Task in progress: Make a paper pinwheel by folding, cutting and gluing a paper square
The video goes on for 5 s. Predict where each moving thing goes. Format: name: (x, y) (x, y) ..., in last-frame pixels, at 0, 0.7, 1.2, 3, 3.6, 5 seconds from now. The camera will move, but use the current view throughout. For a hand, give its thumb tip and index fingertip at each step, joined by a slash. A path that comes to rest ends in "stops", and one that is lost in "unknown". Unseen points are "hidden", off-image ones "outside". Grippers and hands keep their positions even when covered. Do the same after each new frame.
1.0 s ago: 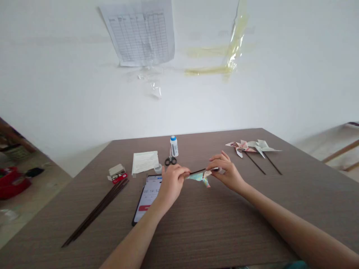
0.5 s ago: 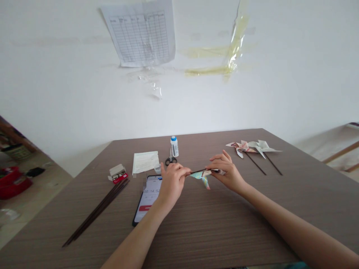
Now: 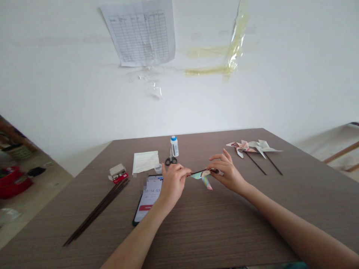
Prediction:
green and pink paper pinwheel on a stick: (203, 176) (205, 185) (205, 183) (201, 179) (201, 179) (200, 174)
left hand: (181, 174)/(193, 176) (189, 187)/(194, 191) (186, 190)/(189, 190) (189, 192)/(191, 192) (189, 192)/(192, 191) (193, 194)/(192, 171)
right hand: (208, 169)/(205, 171) (205, 182)/(207, 182) (207, 182)/(205, 181) (202, 176)/(200, 175) (201, 172)/(199, 174) (200, 174)/(201, 170)

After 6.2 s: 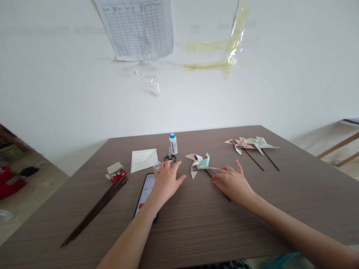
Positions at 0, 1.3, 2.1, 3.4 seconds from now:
green and pink paper pinwheel on a stick: (203, 165) (224, 147) (230, 148) (229, 146)
left hand: (181, 175)/(181, 163) (183, 177)/(181, 165) (184, 178)/(183, 166) (188, 183)/(188, 173)
right hand: (214, 179)/(211, 184) (236, 157)/(236, 161) (241, 158)/(236, 159) (225, 159)/(219, 156)

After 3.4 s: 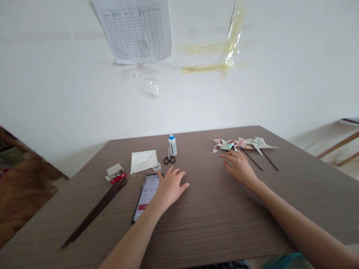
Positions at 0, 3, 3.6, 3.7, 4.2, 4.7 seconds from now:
white printed paper square: (144, 161) hidden (145, 160) (145, 159) (157, 157) (183, 172)
right hand: (223, 160)/(217, 157) (204, 181)/(197, 173) (204, 181)/(197, 173) (204, 181)/(197, 173) (204, 181)/(198, 172) (209, 175)/(203, 173)

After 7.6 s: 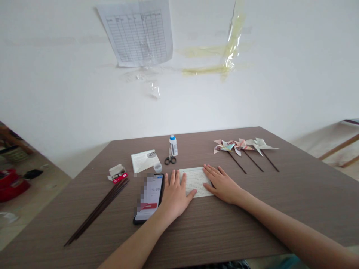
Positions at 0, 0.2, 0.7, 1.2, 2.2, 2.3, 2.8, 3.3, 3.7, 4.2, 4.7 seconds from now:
left hand: (194, 188)/(187, 174) (192, 188)/(191, 174) (191, 189)/(193, 176) (194, 189)/(189, 175) (190, 190)/(192, 177) (190, 192)/(192, 179) (191, 195)/(190, 181) (192, 200)/(191, 181) (192, 201)/(191, 184) (191, 200)/(191, 183) (185, 184)/(186, 188)
right hand: (204, 184)/(199, 170) (204, 183)/(197, 172) (204, 187)/(190, 177) (204, 186)/(200, 169) (205, 181)/(199, 172) (207, 179)/(199, 172) (207, 186)/(199, 183) (206, 190)/(200, 183) (204, 194)/(199, 183) (204, 187)/(201, 186) (206, 181)/(203, 182)

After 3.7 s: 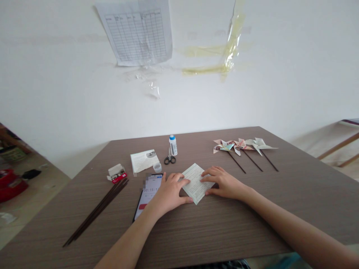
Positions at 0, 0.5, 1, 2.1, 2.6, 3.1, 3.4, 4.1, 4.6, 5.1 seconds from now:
left hand: (192, 201)/(191, 183) (191, 200)/(190, 183) (184, 184)/(186, 188) (186, 184)/(190, 182) (186, 183)/(189, 180) stops
right hand: (203, 194)/(199, 183) (203, 187)/(200, 186) (206, 181)/(203, 182) (209, 180)/(200, 182) (206, 181)/(199, 180) (206, 178)/(200, 178) stops

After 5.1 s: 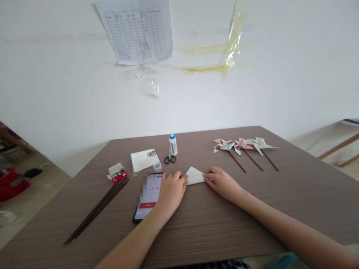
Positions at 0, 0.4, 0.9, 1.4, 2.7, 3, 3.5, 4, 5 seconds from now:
left hand: (184, 180)/(187, 177) (183, 180)/(187, 177) (183, 181)/(187, 177) (183, 181)/(187, 177) (190, 178)/(195, 174) (193, 181)/(195, 174) (196, 184)/(195, 174) (196, 183)/(195, 174) (181, 185)/(186, 177)
right hand: (204, 178)/(201, 179) (204, 179)/(201, 179) (204, 179)/(203, 181) (204, 179)/(203, 181) (204, 179)/(204, 183) (203, 178)/(204, 182) (199, 180)/(196, 175) stops

